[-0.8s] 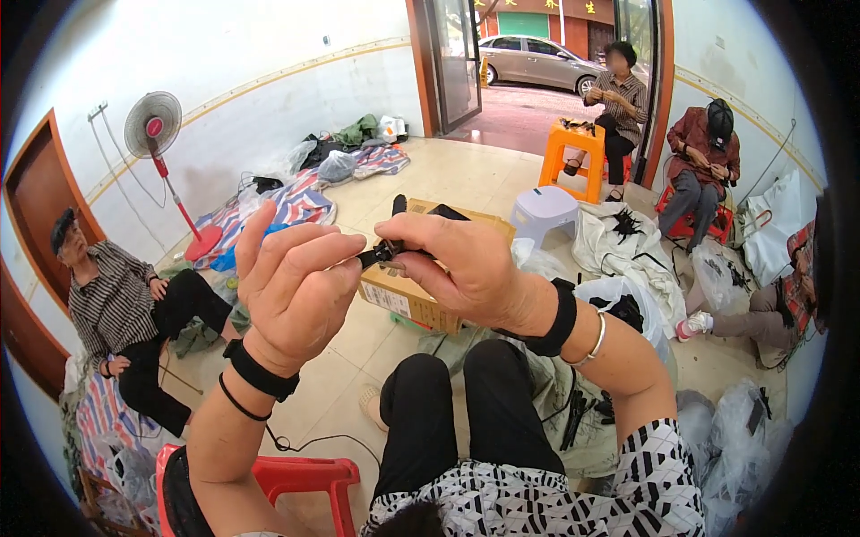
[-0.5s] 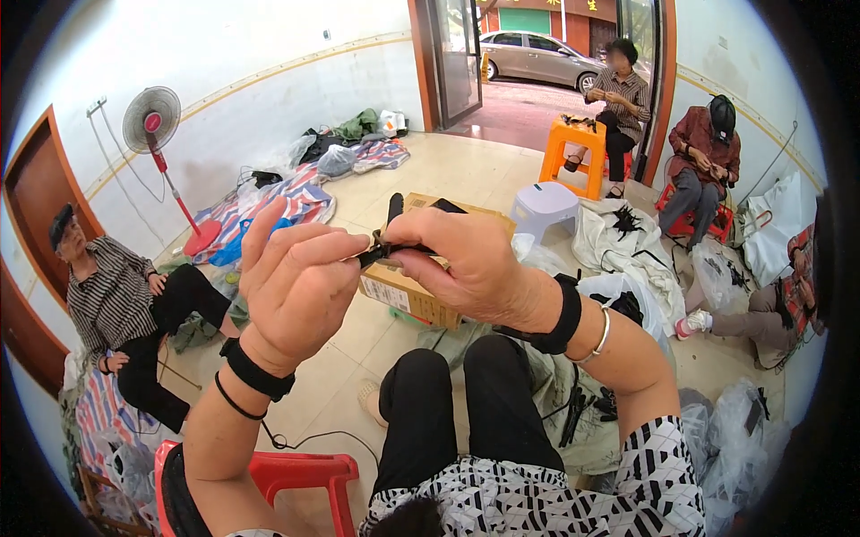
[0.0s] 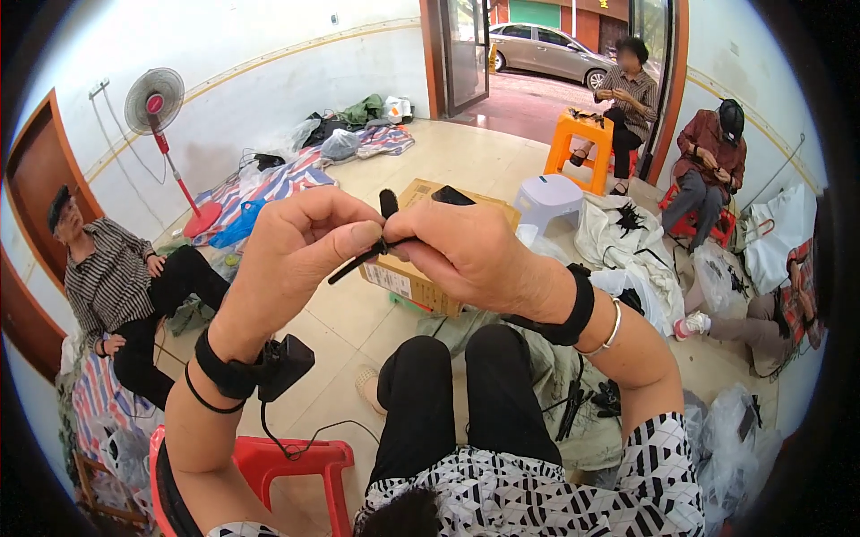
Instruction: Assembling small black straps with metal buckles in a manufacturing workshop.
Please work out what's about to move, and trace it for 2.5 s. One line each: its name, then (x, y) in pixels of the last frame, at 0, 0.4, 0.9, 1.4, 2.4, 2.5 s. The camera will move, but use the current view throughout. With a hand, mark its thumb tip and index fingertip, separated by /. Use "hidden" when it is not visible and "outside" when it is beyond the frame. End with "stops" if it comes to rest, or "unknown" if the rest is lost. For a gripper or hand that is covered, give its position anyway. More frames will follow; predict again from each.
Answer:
black strap with metal buckle: (382, 246) (388, 252) (395, 261) (394, 257) stops
left hand: (369, 231)/(371, 224) (374, 248)/(380, 241) (378, 255)/(376, 242) (371, 263)/(367, 246) (371, 274)/(359, 272) (373, 274)/(361, 274)
right hand: (408, 247)/(394, 232) (416, 257)/(408, 243) (415, 272)/(418, 255) (418, 265)/(413, 248) (427, 259)/(409, 242) (429, 259)/(408, 243)

